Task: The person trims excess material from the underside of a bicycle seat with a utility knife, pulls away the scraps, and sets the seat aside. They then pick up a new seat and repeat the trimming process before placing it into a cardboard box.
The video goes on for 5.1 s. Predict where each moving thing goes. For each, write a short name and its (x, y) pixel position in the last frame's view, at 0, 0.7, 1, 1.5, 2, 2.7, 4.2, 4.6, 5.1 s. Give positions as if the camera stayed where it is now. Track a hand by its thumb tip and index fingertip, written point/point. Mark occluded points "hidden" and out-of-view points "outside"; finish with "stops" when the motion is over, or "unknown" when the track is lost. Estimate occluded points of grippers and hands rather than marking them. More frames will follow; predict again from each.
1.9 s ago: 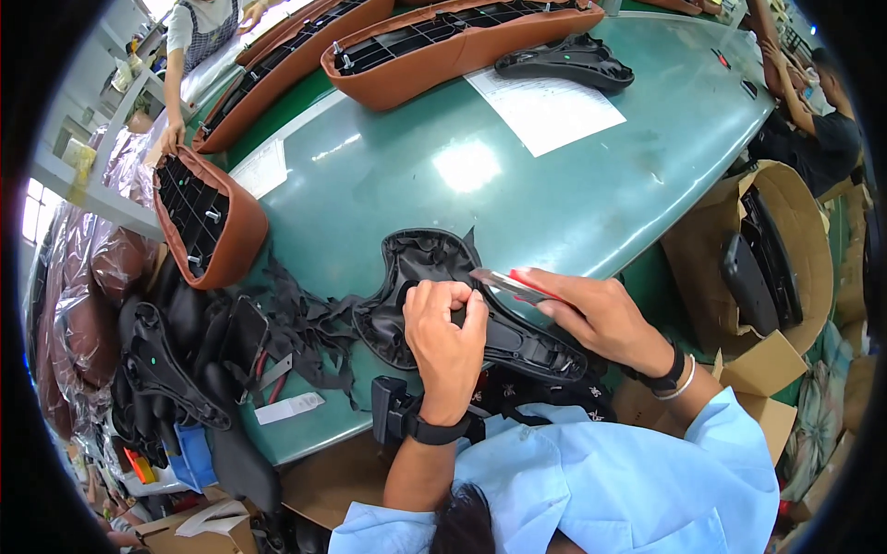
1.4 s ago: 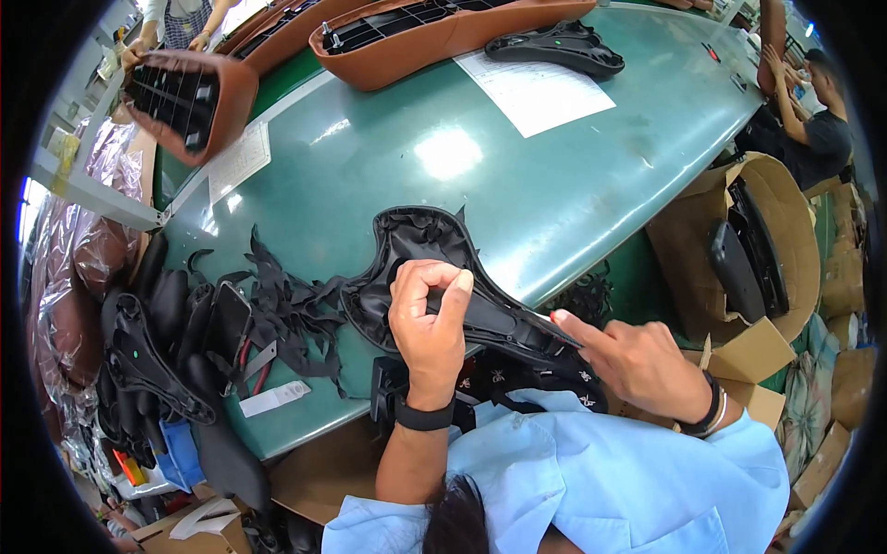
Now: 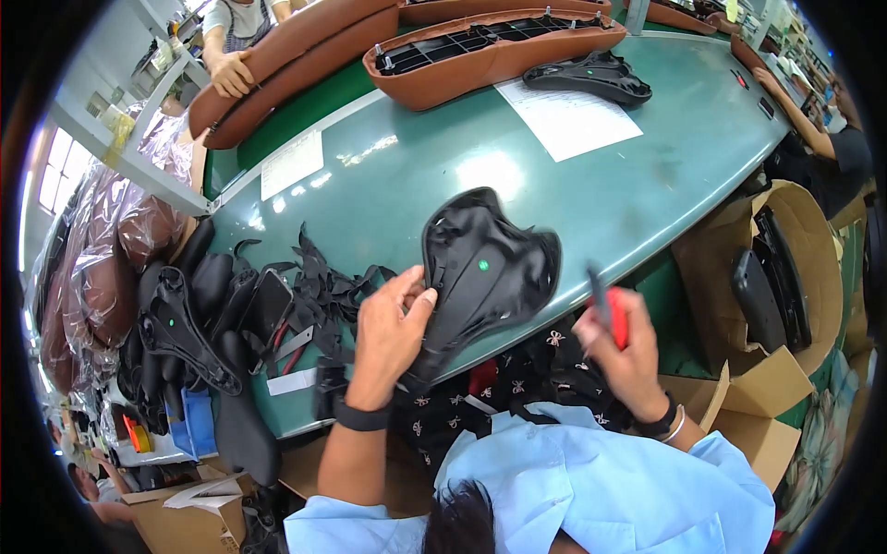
black bicycle saddle with green sticker: (474, 281) (453, 333) (455, 327) (450, 341) (459, 334) (464, 333) (458, 339) (465, 332) (475, 346)
red utility knife: (610, 313) (543, 320) (559, 332) (482, 310) (499, 257) (592, 338) (568, 307) (566, 346) (553, 313)
long thin black leather strip: hidden hidden hidden hidden hidden hidden (515, 294) (455, 280) (526, 210)
left hand: (431, 293)/(424, 274) (431, 303)/(428, 283) (436, 301)/(435, 286) (440, 329)/(428, 303) (495, 319)/(477, 307) (467, 298)/(466, 315) (531, 303)/(510, 317) (426, 255)/(420, 298) (460, 339)/(442, 298)
right hand: (579, 331)/(587, 301) (564, 336)/(536, 298) (584, 354)/(536, 321) (511, 332)/(488, 283) (510, 293)/(496, 238) (601, 363)/(568, 321) (589, 331)/(561, 292) (577, 375)/(571, 318) (573, 340)/(561, 290)

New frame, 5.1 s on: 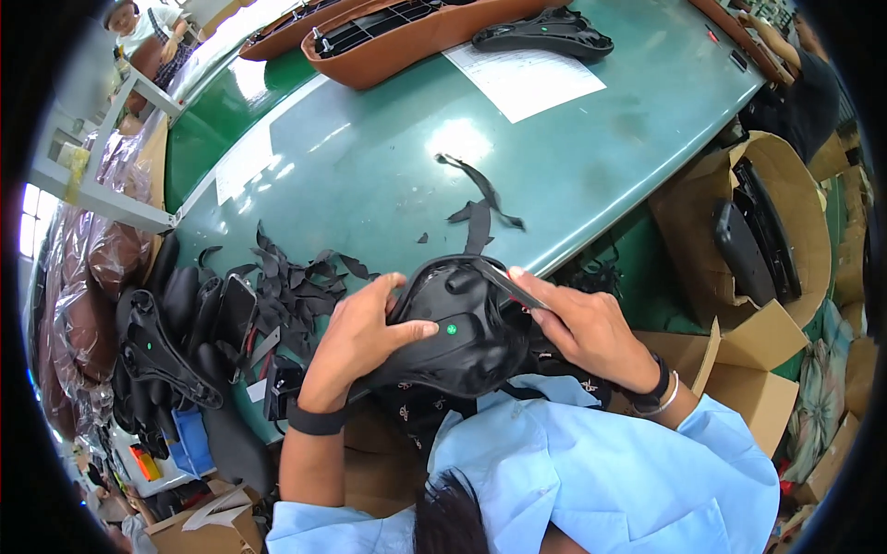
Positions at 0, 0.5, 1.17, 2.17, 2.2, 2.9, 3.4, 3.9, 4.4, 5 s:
black bicycle saddle with green sticker: (443, 332) (406, 350) (425, 362) (418, 312) (418, 312) (388, 311) (381, 312) (447, 311) (747, 440) hidden
red utility knife: (520, 291) (503, 301) (487, 267) (450, 215) (451, 229) (480, 257) (483, 296) (609, 254) (644, 258) (550, 49)
wavy black leather strip: hidden hidden hidden (398, 236) (398, 235) (369, 249) (334, 242) (316, 204) stops
left hand: (425, 328)/(403, 286) (396, 358)/(377, 332) (422, 376)/(385, 350) (400, 234)/(392, 251) (398, 234)/(391, 254) (342, 240)/(348, 258) (280, 253)/(306, 258) (391, 292)/(366, 259) (585, 285)/(578, 265) (479, 279)/(468, 280)
right hand: (545, 316)/(525, 266) (530, 324)/(498, 284) (492, 308)/(485, 242) (463, 239)/(427, 191) (469, 245)/(431, 200) (502, 284)/(467, 241) (507, 320)/(480, 269) (603, 264)/(598, 249) (632, 267)/(640, 248) (531, 54)/(538, 47)

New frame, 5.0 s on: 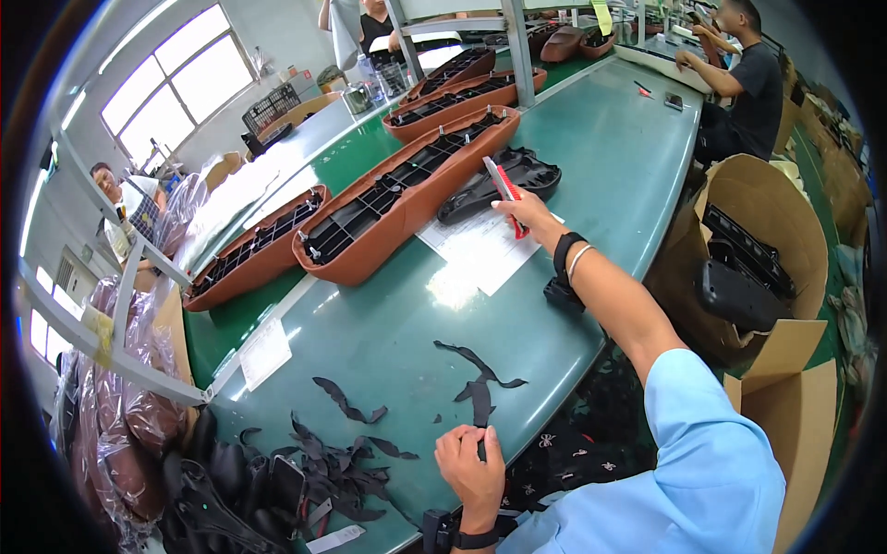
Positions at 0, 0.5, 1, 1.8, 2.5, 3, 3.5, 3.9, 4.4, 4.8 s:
black bicycle saddle with green sticker: (502, 187) (480, 284) (440, 443) (442, 462) (435, 463) (436, 463) (440, 463) (436, 461) (425, 488) (433, 474)
red utility knife: (506, 194) (510, 266) (488, 408) (515, 475) (508, 427) (512, 438) (507, 444) (548, 466) (508, 433) (521, 432)
curved black leather strip: hidden hidden hidden hidden hidden (477, 450) (485, 458) (475, 461) (471, 421) (421, 408)
left hand: (491, 432)/(482, 435) (464, 432)/(454, 427) (394, 464)/(380, 457) (425, 486)/(409, 477) (481, 449)/(470, 457) (477, 454)/(473, 460) (475, 464)/(469, 471) (439, 466)/(435, 469) (442, 408)/(450, 412) (433, 420)/(409, 404)
right hand: (491, 207)/(496, 194) (502, 280)/(499, 270) (496, 446)/(484, 422) (515, 495)/(508, 469) (509, 459)/(515, 435) (547, 448)/(504, 433) (542, 445)/(493, 440) (581, 479)/(541, 454) (551, 445)/(507, 425) (556, 443)/(518, 420)

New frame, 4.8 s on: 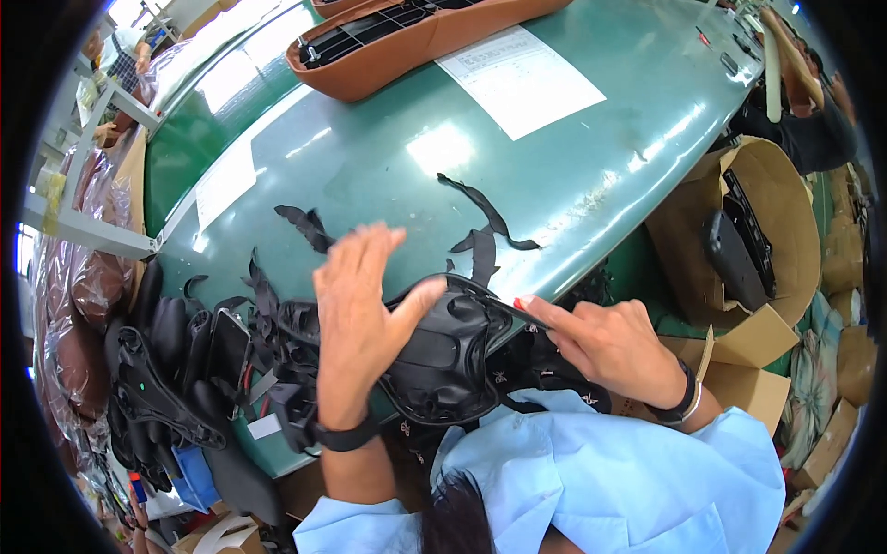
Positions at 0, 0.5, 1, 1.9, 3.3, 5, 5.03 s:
black bicycle saddle with green sticker: (416, 349) (433, 364) (422, 385) (442, 397) (445, 350) (439, 327) (435, 328)
red utility knife: (527, 313) (517, 290) (524, 327) (534, 355) (433, 242) (526, 302) (524, 304)
curved black leather strip: (409, 259) (341, 227) stops
left hand: (428, 275)/(399, 249) (414, 354)/(386, 319) (416, 382)/(387, 346) (439, 395)/(401, 368) (454, 281)/(431, 274) (417, 318)/(402, 310) (445, 317)/(426, 316)
right hand: (562, 336)/(529, 297) (516, 334)/(519, 268) (552, 353)/(518, 313) (554, 387)/(539, 338) (450, 279)/(429, 226) (517, 340)/(522, 290) (516, 343)/(520, 292)

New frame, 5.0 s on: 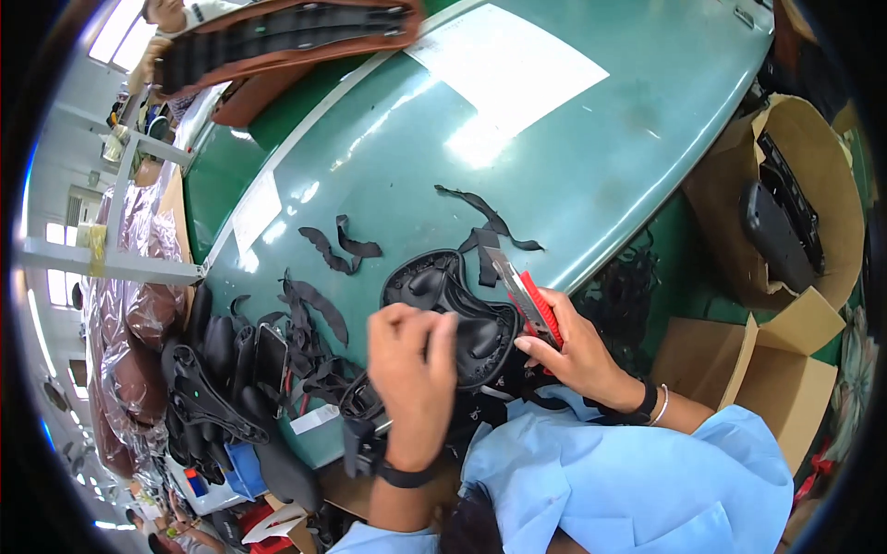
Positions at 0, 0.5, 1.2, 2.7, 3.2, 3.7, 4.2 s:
red utility knife: (529, 303) (548, 301) (527, 303) (468, 266) (521, 290) (539, 277) (641, 275)
left hand: (445, 321)/(427, 321) (481, 297)/(462, 300) (481, 312)/(471, 312) (464, 314)/(441, 290) (462, 304)/(455, 299) (428, 301)/(429, 301) (397, 389)/(362, 345)
right hand: (520, 343)/(527, 291) (558, 324)/(551, 275) (558, 318)/(521, 281) (487, 306)/(475, 229) (541, 313)/(517, 263) (552, 316)/(518, 273) (638, 280)/(634, 243)

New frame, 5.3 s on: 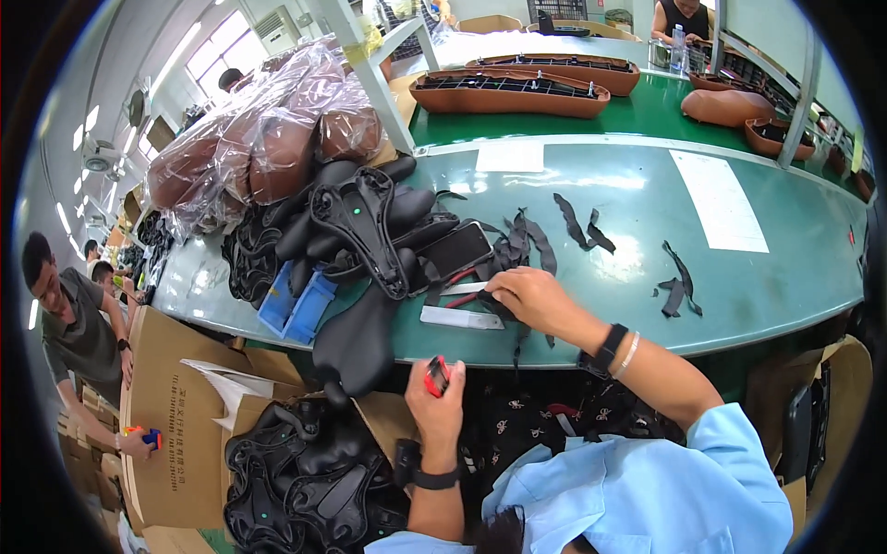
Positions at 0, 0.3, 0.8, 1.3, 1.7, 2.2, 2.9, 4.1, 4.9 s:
red utility knife: (438, 375) (479, 333) (437, 361) (453, 367) (466, 376) (472, 374) (436, 313) (541, 348) (570, 354)
spare steel knife blade: (466, 288) (459, 289) (510, 279) (546, 345) (543, 361) (540, 369) hidden hidden hidden
translucent white blade case: (462, 319) (474, 322) (476, 383) (493, 402) (498, 415) (499, 416) (433, 295) (432, 309) (432, 309)
red-handled pliers: (466, 288) (466, 288) (466, 288) (466, 288) (466, 288) (466, 288) (477, 284) (607, 326) (607, 326)
pile of black trimming scraps: (517, 263) (517, 263) (517, 263) (517, 263) (517, 263) (517, 263) (521, 271) (602, 281) (602, 281)
left hand: (459, 368)/(447, 365) (454, 341)/(460, 315) (474, 368)/(483, 361) (486, 385)/(506, 383) (498, 398)/(514, 395) (504, 395)/(522, 393) (428, 323)/(418, 304) (550, 366)/(557, 344) (577, 367)/(581, 349)
right hand: (499, 300)/(492, 291) (485, 287)/(484, 280) (545, 278)/(541, 269) (578, 321)/(576, 315) (569, 332)/(567, 326) (560, 345)/(557, 338) (491, 308)/(482, 289) unknown

